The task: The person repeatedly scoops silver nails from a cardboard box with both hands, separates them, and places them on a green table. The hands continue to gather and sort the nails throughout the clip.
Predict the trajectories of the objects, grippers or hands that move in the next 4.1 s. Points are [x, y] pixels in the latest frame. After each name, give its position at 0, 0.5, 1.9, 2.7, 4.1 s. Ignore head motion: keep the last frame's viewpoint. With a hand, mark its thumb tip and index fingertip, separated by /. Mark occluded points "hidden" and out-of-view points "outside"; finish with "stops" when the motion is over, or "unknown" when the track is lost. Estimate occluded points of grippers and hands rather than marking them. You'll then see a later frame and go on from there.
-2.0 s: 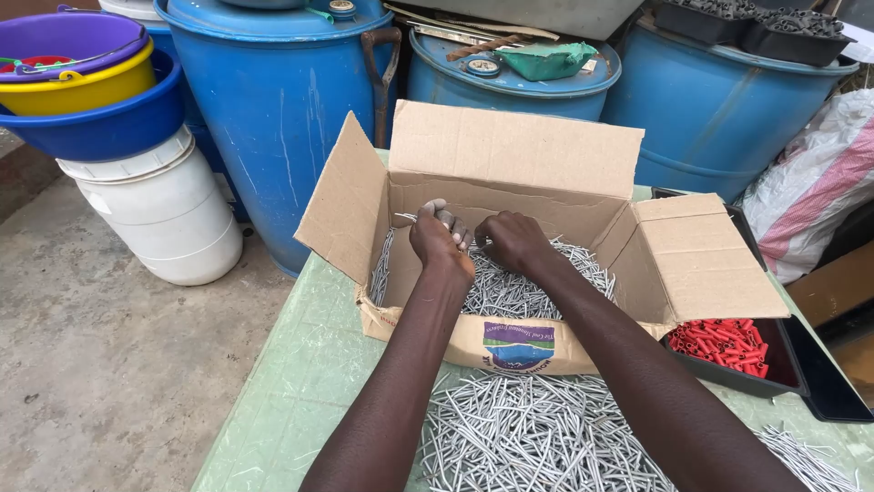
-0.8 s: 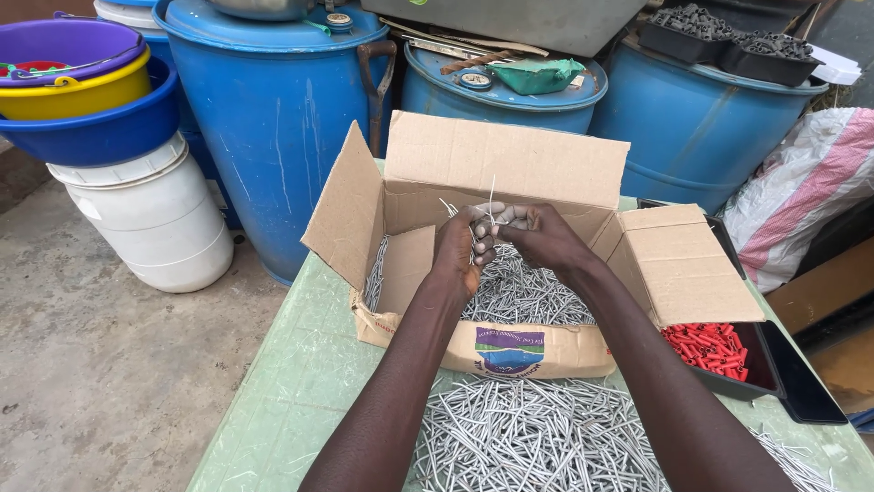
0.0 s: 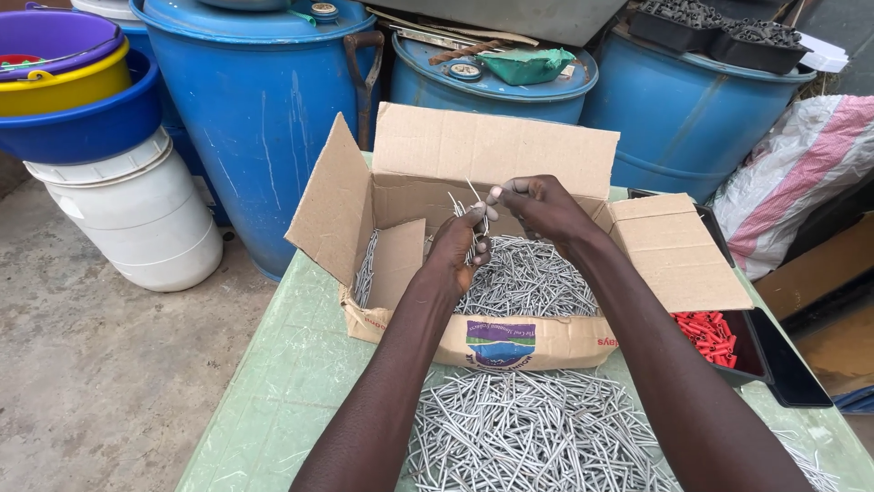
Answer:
bunch of silver nails: [474, 228] [474, 233] [454, 234] stops
left hand: [481, 210]/[497, 214] [486, 217]/[500, 207] [437, 210]/[466, 210] [443, 205]/[471, 208] [455, 202]/[474, 216]
right hand: [497, 194]/[491, 204] [561, 256]/[547, 252] [471, 215]/[465, 210] [474, 195]/[461, 188] [532, 254]/[522, 240]

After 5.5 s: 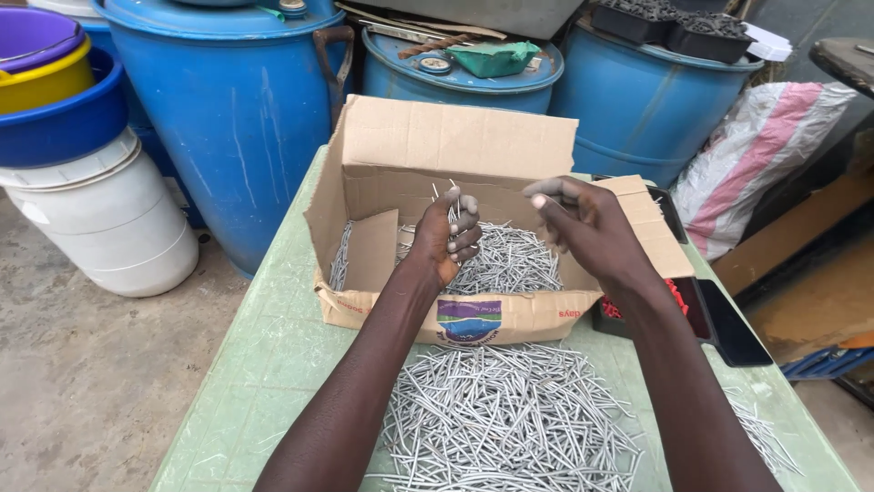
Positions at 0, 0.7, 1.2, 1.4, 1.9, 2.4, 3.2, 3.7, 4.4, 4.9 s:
bunch of silver nails: [455, 212] [790, 423] hidden hidden hidden hidden hidden hidden hidden hidden
bunch of silver nails: hidden hidden hidden hidden hidden hidden hidden hidden [489, 229] [524, 228]
left hand: [457, 187]/[475, 209] [802, 437]/[755, 421] outside/[800, 460] outside/[822, 471] [773, 426]/[801, 415] [720, 489]/[751, 408] [517, 299]/[522, 246] [463, 226]/[473, 220] [463, 237]/[472, 232] [467, 241]/[475, 235]
right hand: [536, 204]/[524, 195] outside outside outside outside/[844, 475] outside/[808, 443] [705, 395]/[717, 327] [492, 274]/[496, 252] [493, 237]/[484, 232] [528, 213]/[512, 219]

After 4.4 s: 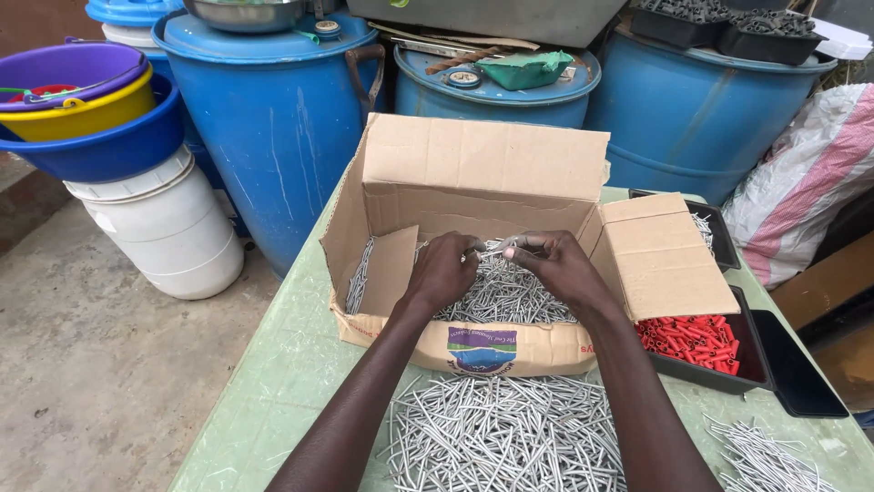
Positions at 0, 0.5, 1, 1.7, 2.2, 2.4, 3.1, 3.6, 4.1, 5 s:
bunch of silver nails: [497, 247] [537, 246] [566, 255] [566, 255] [547, 245] [539, 246] [556, 258] [519, 257] [558, 253] [526, 263]
left hand: [473, 254]/[484, 249] [477, 259]/[487, 252] [487, 283]/[497, 271] [489, 304]/[490, 299] [497, 255]/[504, 251] [504, 256]/[509, 251] [501, 255]/[509, 247] [506, 239]/[511, 231] [496, 322]/[512, 308] [488, 232]/[489, 219]
right hand: [501, 256]/[493, 250] [541, 230]/[524, 236] [565, 223]/[559, 238] [557, 224]/[549, 232] [537, 230]/[524, 244] [517, 233]/[512, 251] [552, 228]/[543, 245] [502, 247]/[499, 261] [555, 227]/[542, 229] [517, 241]/[504, 251]

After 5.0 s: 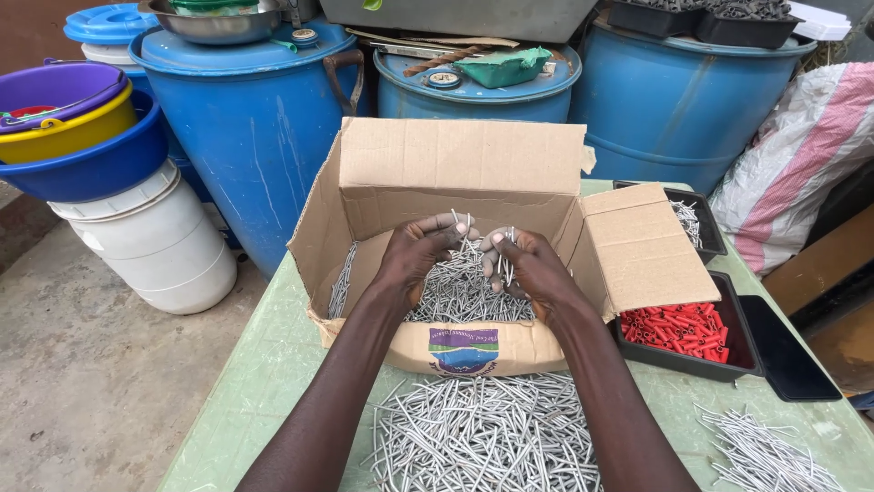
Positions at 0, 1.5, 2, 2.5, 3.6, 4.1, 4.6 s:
bunch of silver nails: [505, 260] [537, 271] hidden hidden hidden hidden hidden
left hand: [465, 231]/[466, 218] [481, 225]/[502, 200] [469, 230]/[474, 225] [469, 241]/[476, 225] [505, 255]/[510, 242] [498, 269]/[507, 260] [506, 277]/[514, 262]
right hand: [494, 238]/[483, 249] [521, 250]/[517, 267] [509, 428]/[530, 367] [507, 296]/[499, 274] [515, 243]/[509, 248] [505, 246]/[501, 246] [526, 222]/[512, 225]

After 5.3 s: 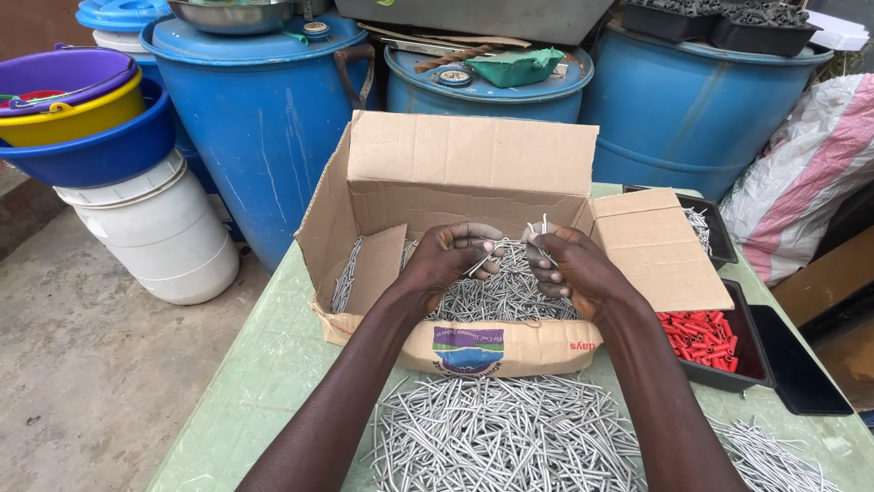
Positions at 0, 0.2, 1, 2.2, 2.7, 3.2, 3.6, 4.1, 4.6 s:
bunch of silver nails: [541, 243] [521, 246] [537, 232] [551, 245] [557, 243] [547, 247] [538, 240] [554, 231] [560, 238]
left hand: [493, 250]/[500, 235] [489, 252]/[498, 233] [493, 263]/[494, 243] [500, 312]/[497, 303] [492, 286]/[485, 287] [478, 236]/[485, 247] [504, 243]/[512, 253] [494, 239]/[501, 241] [492, 240]/[504, 241]
right hand: [528, 242]/[520, 242] [500, 252]/[497, 252] [533, 225]/[518, 236] [542, 226]/[532, 230] [555, 218]/[543, 230] [537, 221]/[527, 242] [517, 219]/[508, 234] [535, 218]/[520, 225] [560, 202]/[539, 232]

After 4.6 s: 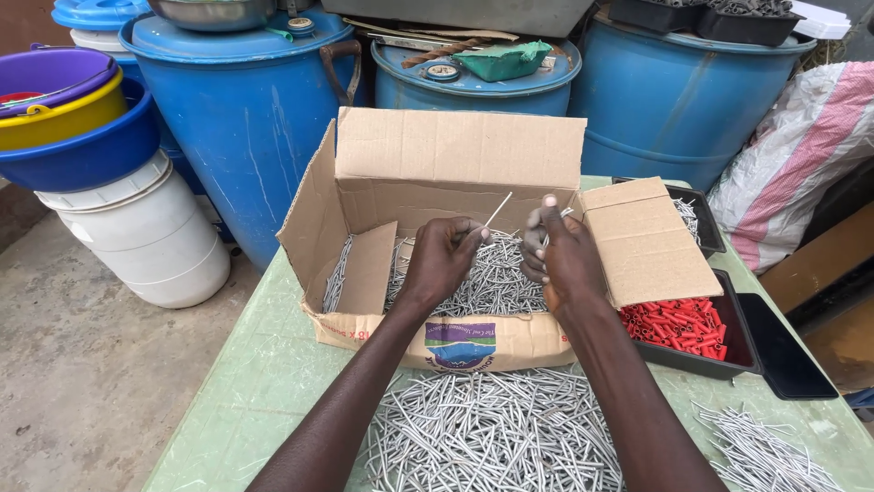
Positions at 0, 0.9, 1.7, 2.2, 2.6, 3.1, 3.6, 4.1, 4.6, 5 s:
bunch of silver nails: [549, 232] [497, 241] [443, 398] hidden hidden hidden hidden hidden hidden hidden
left hand: [482, 236]/[494, 236] [474, 228]/[483, 207] [472, 229]/[472, 235] [460, 229]/[461, 220] [457, 236]/[456, 210] [454, 214]/[460, 201] [456, 248]/[460, 251] [463, 284]/[468, 279] [449, 270]/[453, 274] [448, 266]/[448, 273]
right hand: [549, 196]/[528, 227] [476, 235]/[473, 237] [447, 419]/[456, 406] [552, 308]/[523, 290] [524, 271]/[511, 252] [512, 293]/[500, 257] [506, 285]/[504, 283] [507, 275]/[503, 276] [488, 300]/[461, 279] [481, 317]/[461, 298]

